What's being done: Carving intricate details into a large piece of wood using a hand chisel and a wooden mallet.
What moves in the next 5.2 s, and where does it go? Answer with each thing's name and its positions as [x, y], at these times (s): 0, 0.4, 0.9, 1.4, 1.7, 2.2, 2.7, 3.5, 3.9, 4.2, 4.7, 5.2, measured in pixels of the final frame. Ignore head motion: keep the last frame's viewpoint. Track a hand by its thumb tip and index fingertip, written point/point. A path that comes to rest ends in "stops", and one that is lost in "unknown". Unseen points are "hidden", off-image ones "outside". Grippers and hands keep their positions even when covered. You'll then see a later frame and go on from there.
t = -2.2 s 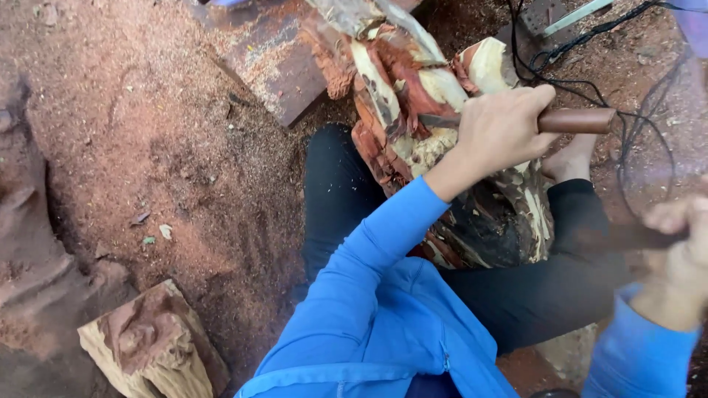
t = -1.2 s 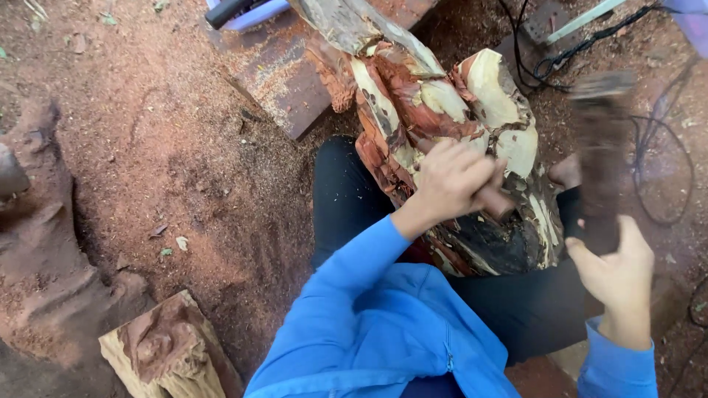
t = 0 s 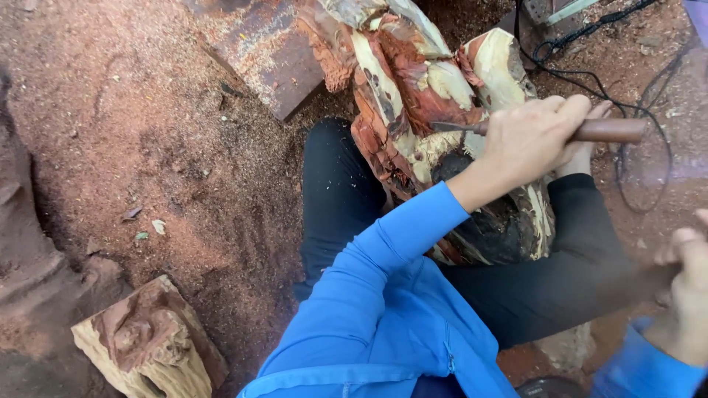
wooden-handled chisel: [539, 129] [531, 220] [533, 168] [532, 134] [518, 133] [514, 130] [519, 172] [542, 143] [523, 138] [533, 136] [522, 138] [524, 189]
dark wooden mallet: [631, 287] [675, 237] [662, 306] [641, 278] [655, 282] [652, 208] [662, 240] [624, 268] [617, 230] [661, 245] [650, 158] [628, 330]
left hand: [588, 124]/[566, 112] [596, 237]/[543, 208] [585, 176]/[574, 158] [587, 123]/[563, 113] [569, 133]/[543, 120] [555, 134]/[541, 123] [580, 182]/[560, 166] [580, 138]/[567, 131] [573, 135]/[549, 127] [563, 133]/[549, 129] [571, 123]/[543, 138] [585, 199]/[564, 194]
right hand: [667, 240]/[676, 229] [623, 260]/[652, 233] [660, 288]/[682, 261] [679, 241]/[672, 228] [646, 237]/[662, 221] [606, 236]/[611, 216] [608, 273]/[633, 249] [586, 154]/[598, 133] [609, 141]/[597, 137] [618, 118]/[585, 104] [597, 246]/[623, 219] [604, 327]/[631, 308]

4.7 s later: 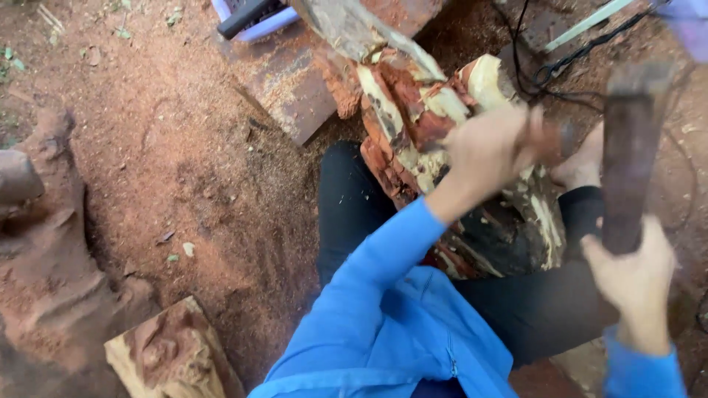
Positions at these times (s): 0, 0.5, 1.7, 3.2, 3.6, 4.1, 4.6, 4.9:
wooden-handled chisel: [503, 140] [508, 186] [503, 174] [501, 182] [498, 167] [494, 163] [491, 185] [492, 180]
dark wooden mallet: [631, 160] [625, 328] [606, 225] [616, 290] [599, 221] [614, 238] [592, 229] [617, 287]
left hand: [543, 124]/[522, 140] [562, 191]/[544, 188] [531, 181]/[519, 171] [548, 191]/[536, 185] [539, 170]/[526, 166] [525, 173]/[518, 159] [527, 181]/[522, 182] [552, 199]/[526, 192]
right hand: [589, 245]/[612, 219] [602, 325]/[627, 307] [545, 283]/[551, 279] [568, 316]/[572, 296] [540, 273]/[546, 263] [558, 270]/[565, 256] [527, 280]/[529, 265] [561, 306]/[565, 287]

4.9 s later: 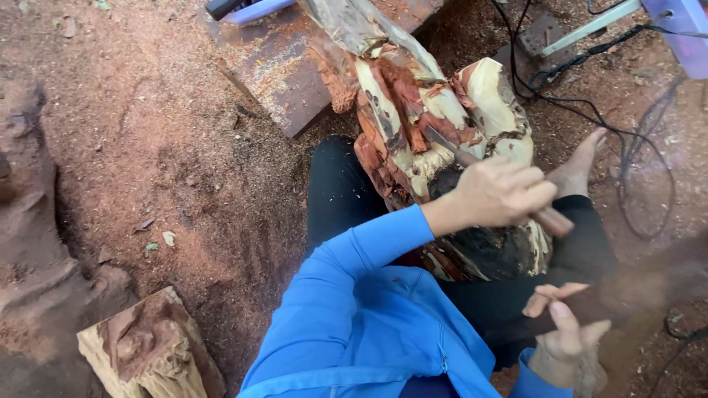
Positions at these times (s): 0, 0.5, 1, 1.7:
wooden-handled chisel: [499, 180] [492, 162] [484, 161] [490, 165]
dark wooden mallet: [614, 293] [591, 293] [564, 236] [502, 230]
left hand: [560, 203]/[533, 194] [534, 165]/[535, 155] [524, 163]/[517, 158] [533, 176]/[525, 160]
right hand: [557, 309]/[562, 291] [556, 287]/[562, 271] [514, 270]/[525, 259] [469, 269]/[464, 261]

